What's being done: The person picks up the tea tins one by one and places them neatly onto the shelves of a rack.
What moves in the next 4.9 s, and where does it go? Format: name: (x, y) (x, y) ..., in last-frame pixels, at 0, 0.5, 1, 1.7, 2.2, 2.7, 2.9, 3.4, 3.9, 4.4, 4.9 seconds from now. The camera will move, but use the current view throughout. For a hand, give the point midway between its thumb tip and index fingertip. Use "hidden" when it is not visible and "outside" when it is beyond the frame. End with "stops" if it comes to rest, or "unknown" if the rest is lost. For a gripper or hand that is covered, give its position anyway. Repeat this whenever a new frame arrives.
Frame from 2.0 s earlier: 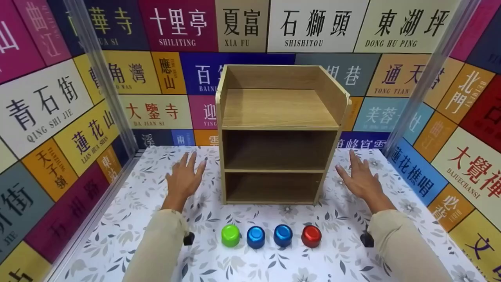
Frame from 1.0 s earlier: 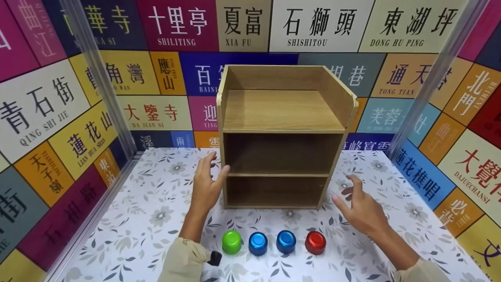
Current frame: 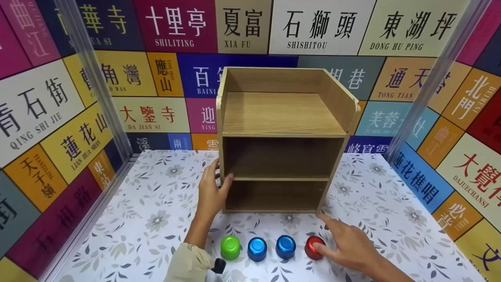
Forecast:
red tea tin: (315, 248) (315, 248) (315, 248) (315, 248) (315, 247) (318, 245) (319, 242) (319, 229) (320, 214) (321, 205) (327, 193)
right hand: (318, 226) (314, 239) (313, 243) (314, 244) (314, 245) (316, 241) (317, 238) (318, 225) (319, 211) (320, 201) (323, 189)

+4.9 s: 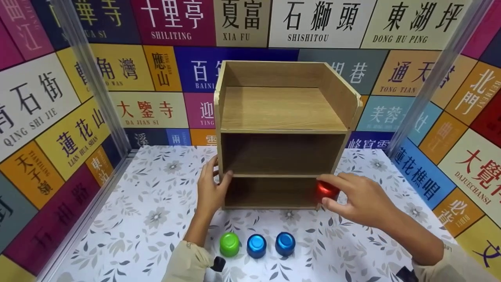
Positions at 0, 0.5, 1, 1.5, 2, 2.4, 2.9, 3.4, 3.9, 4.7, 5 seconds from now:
red tea tin: (327, 190) (334, 175) (338, 161) (340, 150) (338, 135) (334, 124) (332, 120) stops
right hand: (323, 186) (330, 170) (336, 156) (337, 145) (335, 128) (332, 116) (330, 112) (331, 114) (334, 113) (347, 127) (343, 137)

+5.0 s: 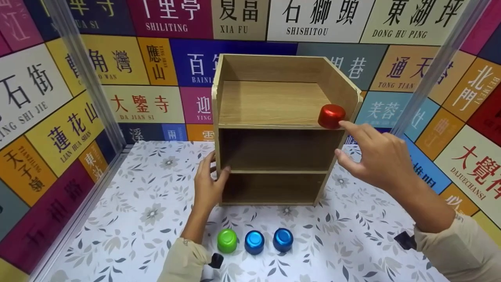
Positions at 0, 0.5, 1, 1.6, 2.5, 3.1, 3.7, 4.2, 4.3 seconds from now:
right hand: (343, 133) (328, 158) (317, 177) (305, 195) (289, 220) (283, 232) (281, 236) stops

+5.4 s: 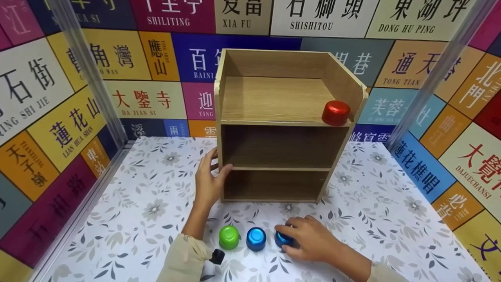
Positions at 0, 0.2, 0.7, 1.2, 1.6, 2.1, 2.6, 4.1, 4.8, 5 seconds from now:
blue tea tin: (285, 237) (284, 237) (285, 236) (287, 235) (288, 230) (292, 215) (297, 198) (305, 146) (307, 128) (307, 124)
right hand: (284, 233) (284, 234) (283, 233) (285, 230) (287, 224) (289, 210) (293, 191) (303, 138) (304, 119) (304, 114)

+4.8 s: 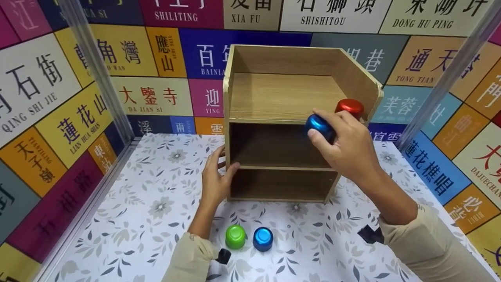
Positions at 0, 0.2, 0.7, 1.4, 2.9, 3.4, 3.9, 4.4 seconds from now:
blue tea tin: (319, 127) (319, 124) (316, 115) (315, 109) stops
right hand: (316, 117) (317, 112) (314, 105) (312, 98) (316, 100) (317, 98) (328, 102) (334, 118)

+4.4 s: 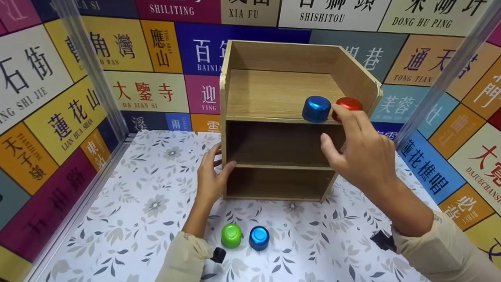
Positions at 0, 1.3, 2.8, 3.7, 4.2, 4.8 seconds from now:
right hand: (333, 117) (294, 183) (264, 228) (261, 233) stops

